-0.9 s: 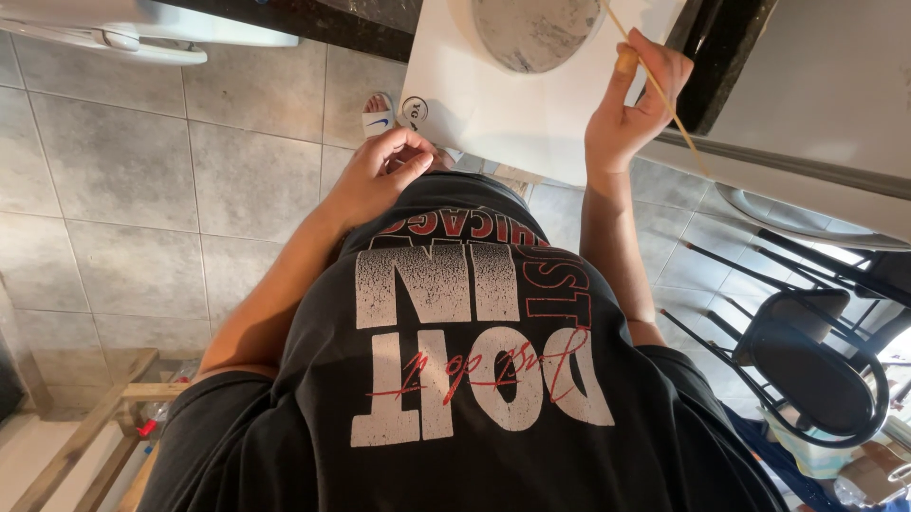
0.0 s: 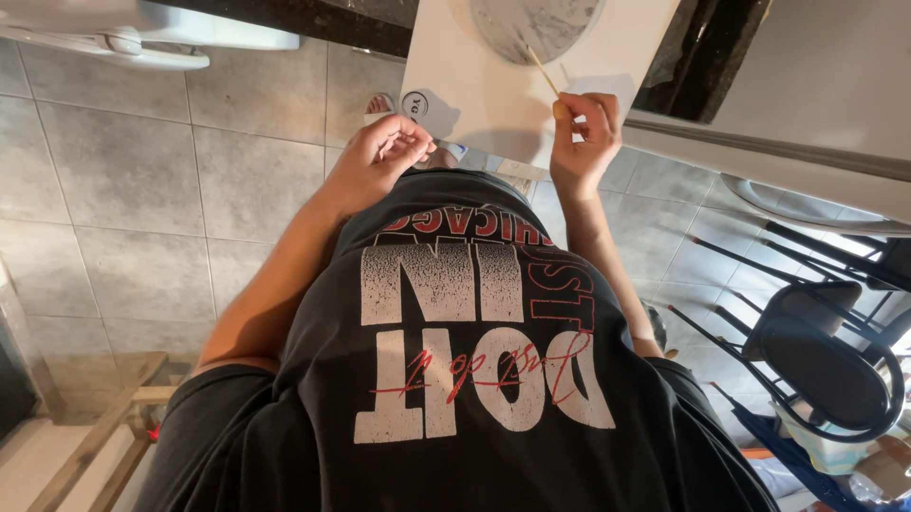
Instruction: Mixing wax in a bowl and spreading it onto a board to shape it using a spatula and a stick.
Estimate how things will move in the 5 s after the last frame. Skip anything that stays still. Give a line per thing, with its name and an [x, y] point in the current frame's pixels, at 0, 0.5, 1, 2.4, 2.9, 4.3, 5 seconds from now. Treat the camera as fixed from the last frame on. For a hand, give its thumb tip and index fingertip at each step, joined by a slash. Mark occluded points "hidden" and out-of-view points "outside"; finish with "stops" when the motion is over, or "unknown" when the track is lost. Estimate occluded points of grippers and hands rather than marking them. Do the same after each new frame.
thin wooden stick: [557, 91] [531, 89] [534, 87] [573, 81] [579, 71] [557, 69] [584, 60]
right hand: [562, 105]/[559, 98] [540, 97]/[533, 91] [543, 94]/[536, 87] [574, 76]/[569, 72] [583, 70]/[579, 65] [562, 73]/[558, 69] [583, 57]/[580, 51]

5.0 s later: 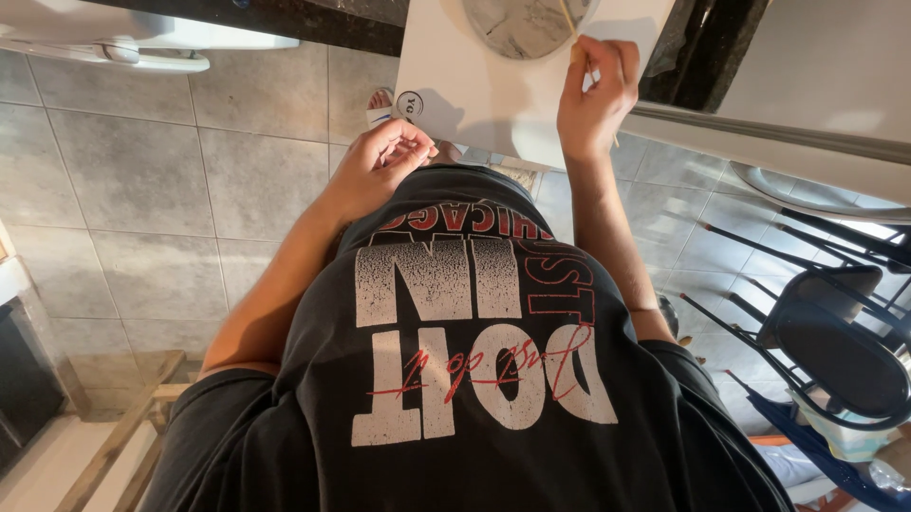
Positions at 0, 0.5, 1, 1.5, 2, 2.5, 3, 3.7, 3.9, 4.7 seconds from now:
thin wooden stick: [584, 51] [545, 49] [539, 84] [577, 102] [567, 94] hidden hidden hidden hidden hidden
white rectangular board: [525, 71] [525, 71] [525, 71] [525, 71] [525, 71] [525, 71] [525, 71] [550, 54] [557, 51] [573, 44]
left hand: [425, 150]/[431, 154] [425, 149]/[431, 153] [427, 149]/[432, 154] [429, 150]/[434, 154] [427, 150]/[433, 154] [380, 142]/[386, 141] [352, 116]/[357, 107] [415, 85]/[411, 118] [420, 89]/[414, 118] [346, 67]/[406, 77]
right hand: [583, 48]/[579, 42] [548, 47]/[544, 44] [545, 86]/[539, 84] [582, 106]/[576, 101] [569, 93]/[564, 90] unknown

